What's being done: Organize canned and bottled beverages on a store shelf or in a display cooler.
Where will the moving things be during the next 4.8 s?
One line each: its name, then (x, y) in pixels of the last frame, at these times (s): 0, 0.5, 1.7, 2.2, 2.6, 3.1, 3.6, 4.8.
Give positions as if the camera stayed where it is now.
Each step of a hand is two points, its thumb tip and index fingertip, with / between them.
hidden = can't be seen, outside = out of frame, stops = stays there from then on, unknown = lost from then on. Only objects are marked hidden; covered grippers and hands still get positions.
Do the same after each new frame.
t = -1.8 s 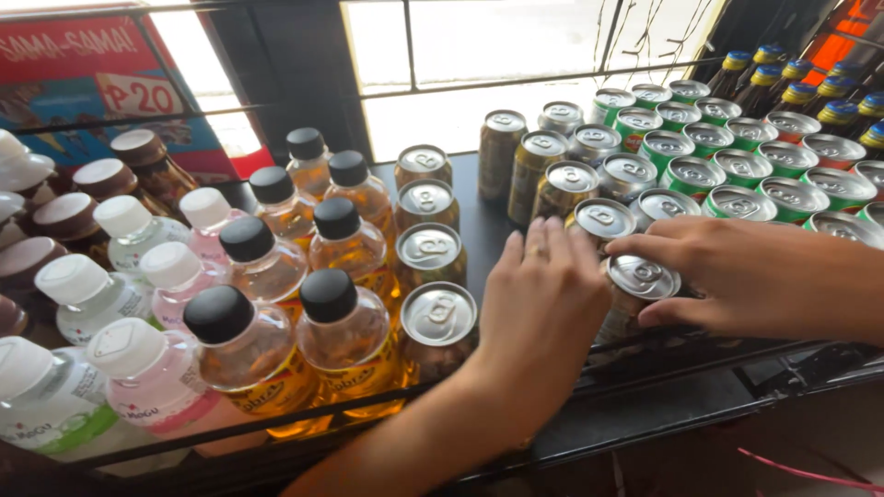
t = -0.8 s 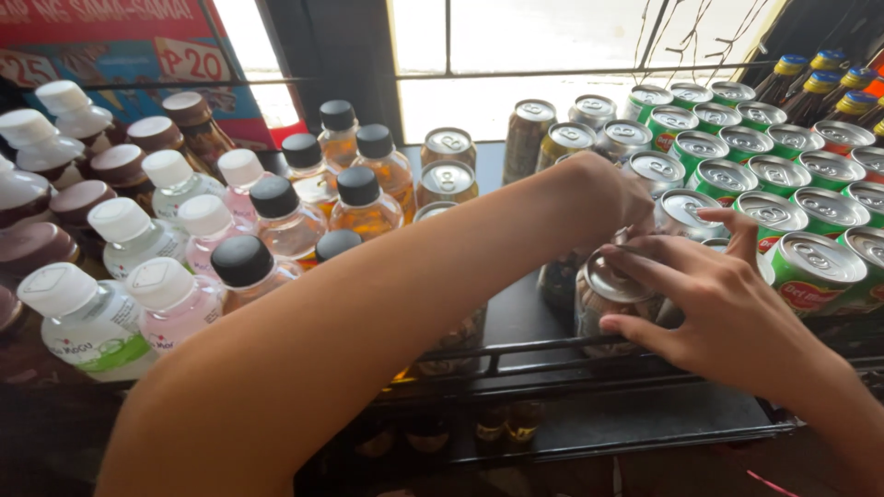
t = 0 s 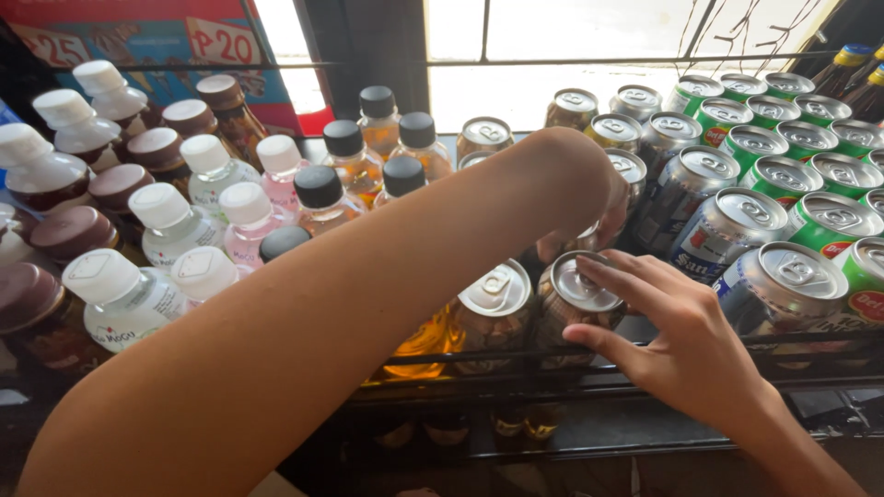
gold and brown can: (576, 311) (566, 326) stops
gold can: (559, 246) (548, 225) stops
gold can: (619, 186) (615, 194) (594, 202) (569, 186) (536, 176) stops
gold can: (612, 135) hidden hidden (553, 153) (541, 138) stops
gold can: (570, 112) (570, 112) (570, 112) (570, 112) (570, 112) (570, 112) (529, 83) (505, 110)
left hand: (534, 249)/(590, 244) (586, 215)/(625, 179) (631, 139)/(633, 140) (576, 141)/(580, 146) (562, 130)/(563, 136) (497, 145)/(502, 124) (492, 162)/(481, 131) (767, 270)/(786, 240)
right hand: (573, 335)/(584, 259) (643, 291)/(636, 225) (579, 214)/(584, 156) (568, 201)/(569, 166) (524, 184)/(550, 165) (568, 98)/(590, 94) (527, 103)/(543, 96) (841, 201)/(813, 159)

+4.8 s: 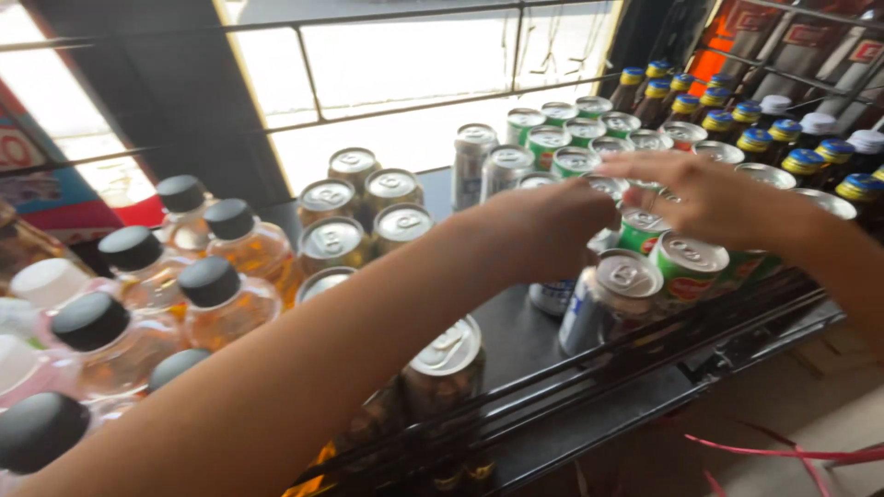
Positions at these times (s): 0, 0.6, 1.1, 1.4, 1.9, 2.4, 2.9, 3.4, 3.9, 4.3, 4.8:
silver and blue beer can: (608, 301) (616, 296) (572, 321) (542, 336) (521, 351) stops
silver and blue beer can: (555, 290) (555, 290) (555, 290) (555, 290) (564, 273) (553, 274) (494, 289) (491, 276) stops
silver and blue beer can: (539, 185) (539, 185) (539, 185) (539, 185) (539, 185) (539, 185) (539, 185) (544, 234) (541, 235) (537, 238) (475, 225)
silver and blue beer can: (504, 171) (504, 171) (504, 171) (504, 171) (504, 171) (504, 171) (504, 171) hidden hidden hidden (514, 200)
left hand: (595, 268)/(602, 239) (598, 333)/(648, 258) (544, 364)/(602, 314) (521, 381)/(569, 326) (593, 260)/(597, 219) (574, 284)/(605, 238) (525, 289)/(523, 257) (552, 226)/(535, 190) (557, 207)/(566, 167) (547, 219)/(555, 169) (487, 231)/(492, 185)
right hand: (628, 200)/(603, 170) (630, 218)/(599, 193) (630, 222)/(599, 193) (630, 221)/(599, 194) (628, 221)/(602, 193) (638, 222)/(617, 194) (644, 222)/(612, 197) (642, 220)/(609, 196) (583, 206)/(566, 168) (566, 175)/(562, 169) (511, 164)/(498, 146)

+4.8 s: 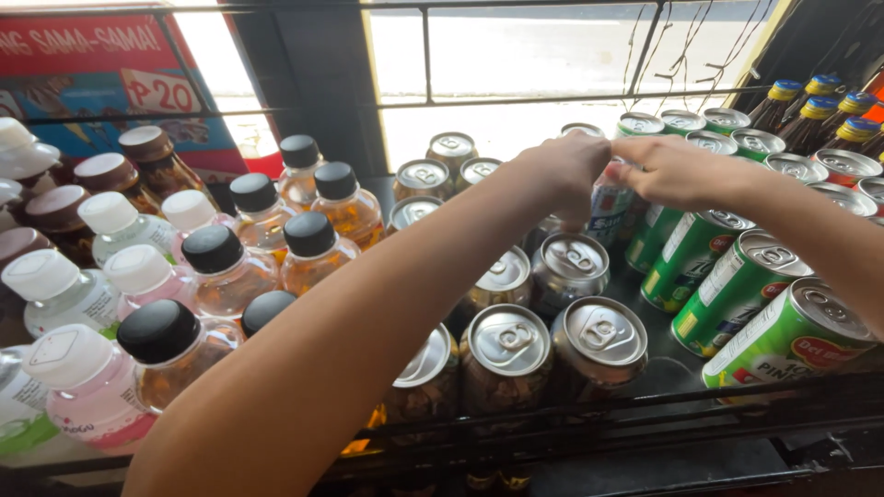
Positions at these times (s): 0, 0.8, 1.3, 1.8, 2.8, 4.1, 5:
silver and blue beer can: (608, 207) (607, 209) (601, 212) (574, 181) hidden (542, 167) (542, 167)
silver and blue beer can: (581, 134) (581, 134) (581, 134) (581, 134) (581, 170) (525, 139) (525, 139)
green Del Monte juice can: (787, 340) (787, 340) (787, 340) (787, 340) (787, 340) (787, 340) (813, 336)
left hand: (571, 235)/(586, 188) (621, 186)/(627, 157) (624, 203)/(624, 159) (575, 196)/(573, 144) (604, 145)/(614, 116) (635, 157)/(653, 122) (739, 284)/(809, 247)
right hand: (612, 169)/(600, 149) (645, 145)/(631, 130) (648, 153)/(634, 150) (643, 174)/(622, 161) (637, 181)/(621, 168) (671, 142)/(661, 118) (796, 348)/(842, 268)

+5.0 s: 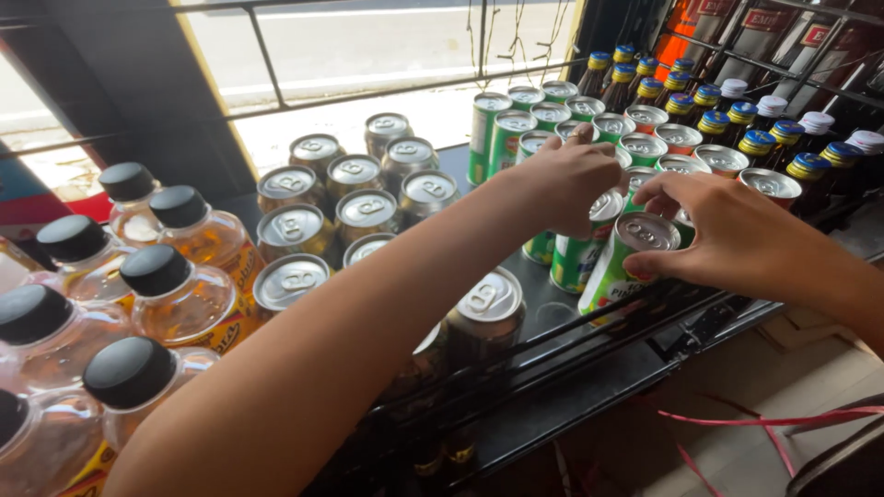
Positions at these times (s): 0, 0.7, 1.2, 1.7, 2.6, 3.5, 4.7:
green Del Monte juice can: (624, 262) (554, 285) (552, 298) stops
green Del Monte juice can: (580, 246) (516, 244) (511, 245) stops
green Del Monte juice can: (546, 242) (546, 242) (546, 242) (544, 194) (476, 202) (487, 203) (487, 203)
green Del Monte juice can: (536, 149) (536, 149) (536, 149) (536, 149) hidden (480, 165) (470, 170)
left hand: (583, 231)/(623, 189) (509, 264)/(565, 225) (521, 230)/(537, 184) (482, 231)/(456, 200) (470, 241)/(467, 177) (468, 242)/(439, 182) (443, 177)/(451, 174)
right hand: (623, 274)/(642, 201) (548, 300)/(560, 237) (570, 176)/(573, 144) (544, 208)/(549, 155) (481, 216)/(461, 184) (466, 177)/(468, 152) (508, 153)/(527, 111)

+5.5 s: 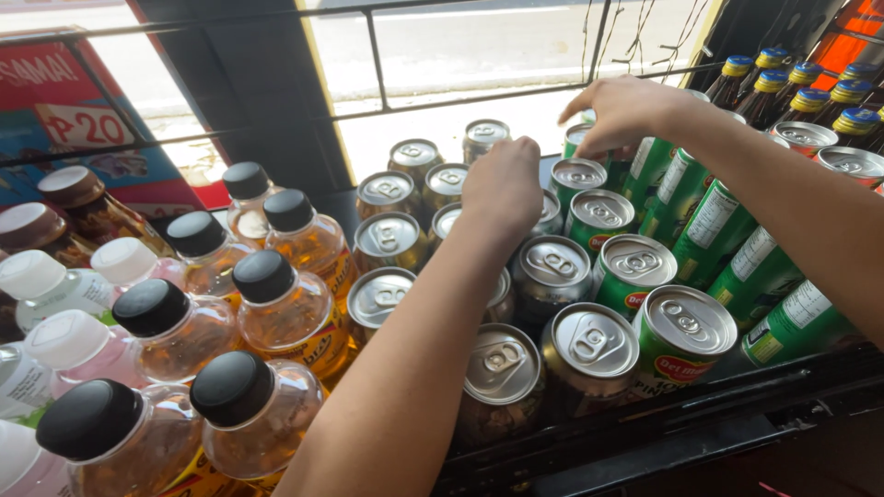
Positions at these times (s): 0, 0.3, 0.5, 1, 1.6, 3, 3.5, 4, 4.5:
green Del Monte juice can: (581, 142) (565, 150) stops
green Del Monte juice can: hidden hidden hidden (596, 133) (546, 119) (529, 130) stops
green Del Monte juice can: (794, 326) (794, 326) (794, 326) (794, 326) (794, 326) outside outside (819, 360) (767, 350)
green Del Monte juice can: (746, 279) (746, 279) (746, 279) (746, 279) (746, 279) (746, 279) (755, 298) (717, 288) (709, 278)
left hand: (520, 184)/(527, 174) (518, 184)/(526, 174) (519, 180)/(527, 170) (515, 181)/(536, 143) (515, 190)/(514, 153) (742, 249)/(754, 239) (785, 285)/(831, 224) (724, 316)/(763, 269) (710, 308)/(756, 274)
right hand: (582, 160)/(565, 125) (564, 159)/(545, 139) (549, 160)/(531, 140) (596, 135)/(585, 97) (531, 128)/(542, 114) (856, 304)/(873, 266) (859, 353)/(883, 275) (796, 369)/(814, 293) (774, 382)/(771, 297)

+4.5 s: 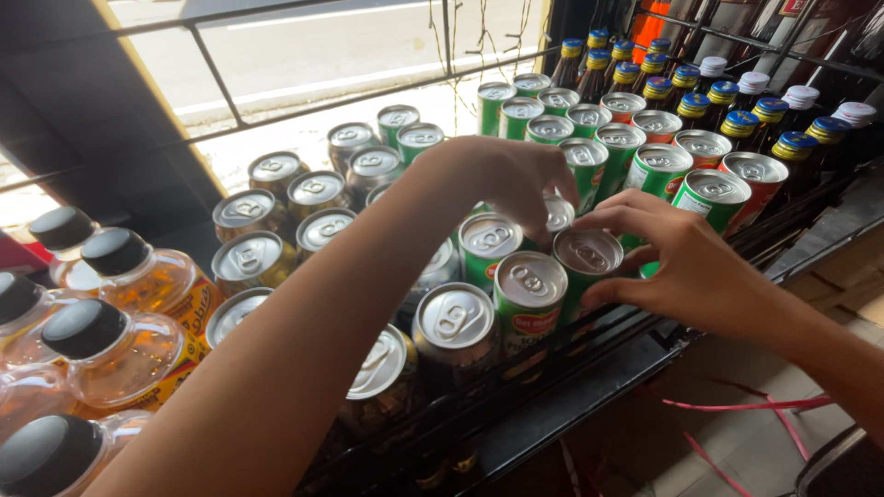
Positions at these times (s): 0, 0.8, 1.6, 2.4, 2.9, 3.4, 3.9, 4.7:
green Del Monte juice can: (581, 168) (574, 170) (519, 184) (504, 185) stops
green Del Monte juice can: (548, 133) hidden (484, 167) (478, 160) (475, 153) stops
green Del Monte juice can: (519, 117) hidden hidden (513, 131) (497, 120) (454, 124) stops
green Del Monte juice can: (493, 108) (493, 108) (493, 108) (493, 108) (493, 108) (487, 104) (481, 100) (435, 110)
left hand: (542, 247)/(578, 212) (552, 149)/(586, 109) (487, 187)/(524, 149) (460, 145)/(438, 140) (417, 142)/(410, 121) (407, 144)/(404, 119) (406, 143)/(394, 110) (398, 146)/(400, 122)
right hand: (588, 296)/(576, 227) (569, 181)/(591, 145) (510, 194)/(528, 172) (511, 101)/(527, 84) (487, 132)/(499, 105) (439, 136)/(437, 117) (473, 110)/(482, 83) (419, 117)/(427, 98)

